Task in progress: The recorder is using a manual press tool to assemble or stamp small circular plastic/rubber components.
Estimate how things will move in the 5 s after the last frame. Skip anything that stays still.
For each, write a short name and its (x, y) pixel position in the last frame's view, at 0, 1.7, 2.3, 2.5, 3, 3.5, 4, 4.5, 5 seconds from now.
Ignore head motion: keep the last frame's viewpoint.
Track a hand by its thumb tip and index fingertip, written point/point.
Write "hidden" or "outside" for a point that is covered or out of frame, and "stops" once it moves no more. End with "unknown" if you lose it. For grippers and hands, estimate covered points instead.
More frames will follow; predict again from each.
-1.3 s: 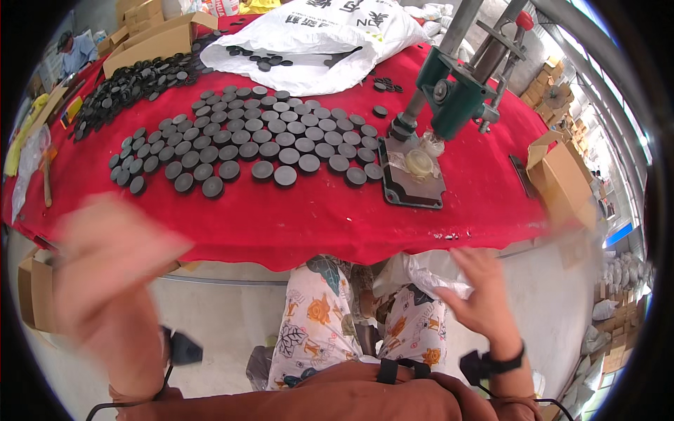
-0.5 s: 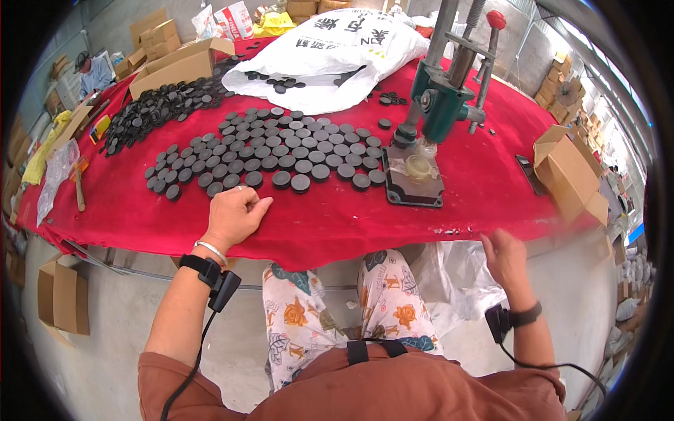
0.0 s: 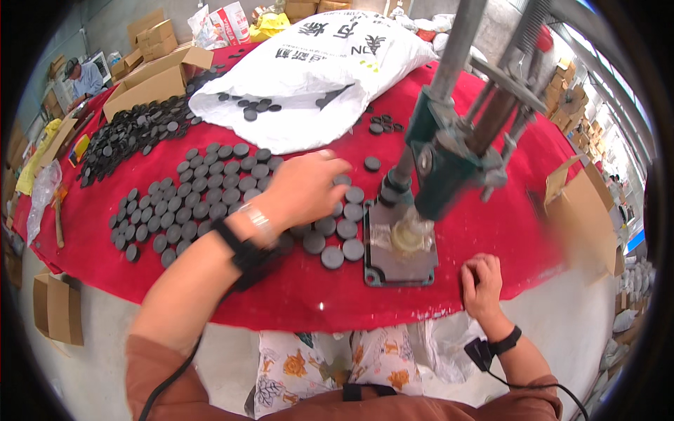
black round cap: (372, 164) (380, 111) (289, 255) (206, 329) (175, 387) (215, 408) (203, 397) (208, 385) (178, 416)
black round cap: (391, 194) (391, 194) hidden hidden hidden hidden (210, 381) (226, 372) (188, 406)
left hand: (341, 188)/(343, 170) (383, 119)/(373, 120) (286, 232)/(293, 218) (200, 310)/(208, 305) (168, 370)/(176, 366) (212, 408)/(213, 394) (196, 395)/(199, 379) (196, 383)/(204, 370) (167, 418)/(169, 401)
right hand: (466, 271)/(468, 268) (468, 277)/(468, 272) (322, 230)/(321, 215) (356, 257)/(340, 251) (389, 212)/(382, 192) (401, 175)/(400, 172) (227, 345)/(219, 350) (242, 347)/(232, 361) (198, 378)/(193, 389)

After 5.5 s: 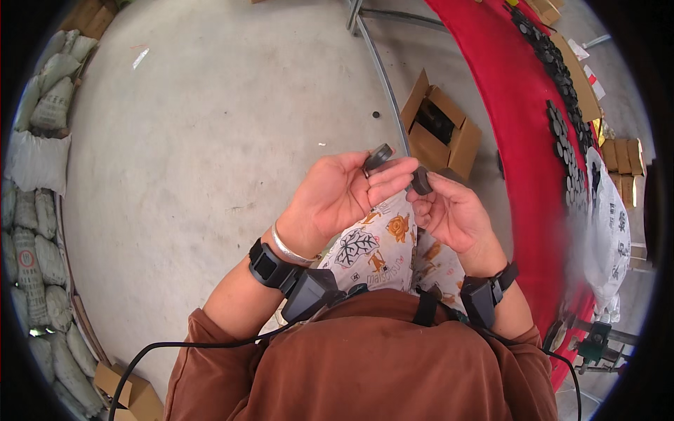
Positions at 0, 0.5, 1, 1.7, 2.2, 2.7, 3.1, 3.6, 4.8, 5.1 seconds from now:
black round cap: (377, 158) (382, 138) hidden hidden (375, 157) (454, 164) (470, 175) (492, 190) (521, 308) (525, 317)
black round cap: (420, 181) (415, 150) (386, 148) (393, 142) (398, 137) (460, 155) (480, 178) (504, 188) hidden hidden
black round cap: (376, 114) (376, 114) (376, 114) (372, 128) (397, 107) (477, 133) (502, 164) (536, 179) (545, 311) (548, 320)
left hand: (362, 150)/(391, 151) (386, 145)/(374, 103) (408, 178)/(408, 178) (408, 183)/(408, 183) (384, 148)/(381, 151) (472, 170)/(474, 140) (498, 200)/(503, 176) (505, 203)/(524, 184) (544, 294)/(536, 304) (547, 307)/(540, 312)
right hand: (435, 175)/(419, 179) (413, 148)/(410, 135) (381, 125)/(381, 129) (370, 130)/(373, 129) (402, 111)/(393, 111) (480, 136)/(468, 135) (505, 165)/(494, 163) (537, 184)/(528, 176) (519, 329)/(550, 320) (509, 356)/(535, 347)

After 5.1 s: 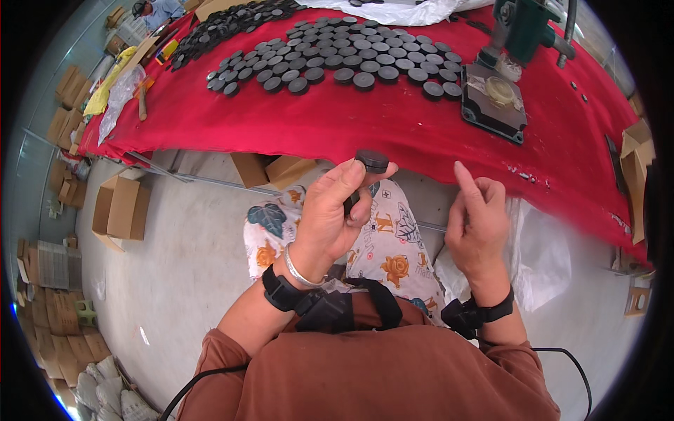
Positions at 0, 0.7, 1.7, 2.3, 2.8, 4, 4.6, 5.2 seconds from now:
black round cap: (351, 202) (402, 181) (442, 163) (447, 171) (482, 208) hidden hidden hidden
black round cap: (372, 161) (432, 152) (472, 138) (479, 149) (500, 236) hidden hidden hidden
black round cap: (433, 91) (433, 91) (433, 91) (433, 91) (433, 91) (433, 91) (438, 99) (501, 86)
left hand: (351, 160)/(377, 159) (420, 158)/(425, 146) (452, 131)/(470, 138) (462, 144)/(474, 148) (473, 153)/(498, 190) unknown
right hand: (461, 204)/(455, 165) (439, 171)/(439, 142) (505, 192)/(515, 149) (483, 176)/(501, 133) (484, 224)/(490, 201) (546, 227)/(549, 216) (565, 152)/(559, 153) (602, 71)/(597, 75)

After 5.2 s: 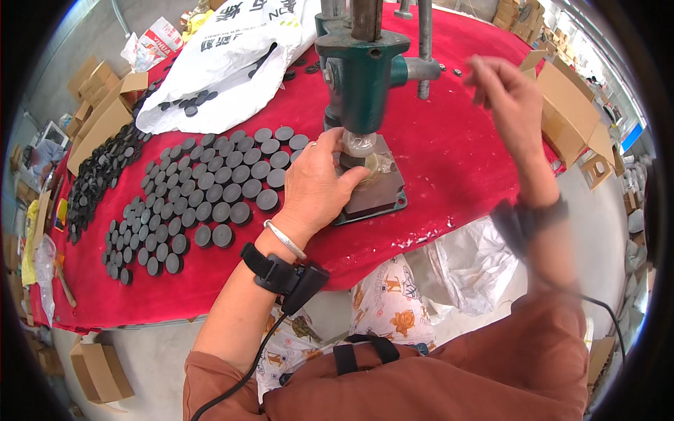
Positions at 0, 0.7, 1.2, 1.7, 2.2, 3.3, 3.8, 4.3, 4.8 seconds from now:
press lever with red knob: (425, 32) (430, 31) (426, 36) (488, 42) (468, 145) hidden (464, 141) (496, 59) (459, 53)
black round cap: (352, 160) (358, 159) (359, 160) (357, 161) (411, 173) stops
black round cap: hidden hidden hidden hidden (308, 193) (348, 162) (377, 145) stops
black round cap: hidden hidden hidden hidden hidden hidden (278, 173) (312, 169) (343, 159)
left hand: (359, 171)/(341, 133) (363, 172)/(343, 131) (368, 170)/(346, 132) (362, 170)/(334, 126) (313, 203)/(297, 183) (365, 163)/(336, 128) (295, 181)/(279, 160) (313, 183)/(295, 168) (358, 165)/(335, 147)
right hand: (472, 63)/(466, 68) outside outside outside (493, 218)/(506, 217) unknown

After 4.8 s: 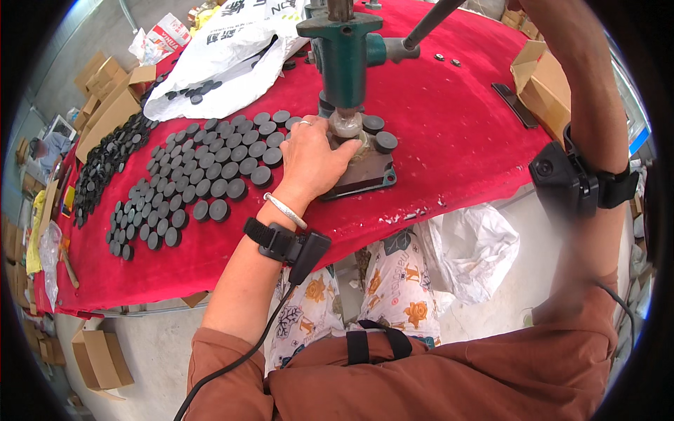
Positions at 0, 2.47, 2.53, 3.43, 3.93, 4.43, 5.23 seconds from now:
press lever with red knob: (434, 18) (460, 85) (456, 96) (420, 14) (424, 16) (430, 18) (450, 99)
black round cap: (341, 140) (343, 141) (346, 139) (373, 125) stops
black round cap: hidden hidden hidden (295, 137) (298, 137) (346, 138) (375, 122)
left hand: (354, 144)/(333, 127) (352, 145)/(326, 107) (353, 145)/(327, 105) (290, 148)/(281, 133) (298, 147)/(290, 119) (353, 142)/(340, 111) (301, 140)/(287, 121)

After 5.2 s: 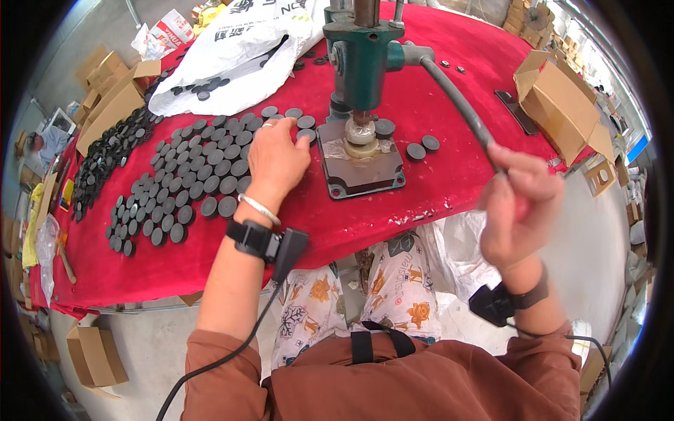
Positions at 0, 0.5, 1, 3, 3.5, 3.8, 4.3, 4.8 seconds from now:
press lever with red knob: (463, 105) (441, 31) (457, 32) (437, 25) (453, 39) (463, 50) (481, 70) (467, 108)
black round cap: (305, 136) (316, 136) (357, 139) (374, 122) stops
black round cap: (266, 174) (266, 174) (266, 174) (274, 174) (342, 141) (350, 138) (344, 140) (354, 143)
left hand: (308, 140)/(295, 120) (318, 143)/(307, 120) (359, 141)/(345, 112) (278, 185)/(269, 165) (347, 149)/(335, 130) (357, 148)/(346, 128) (357, 147)/(347, 131) (355, 154)/(350, 130)
right hand: (493, 177)/(520, 172) outside outside unknown

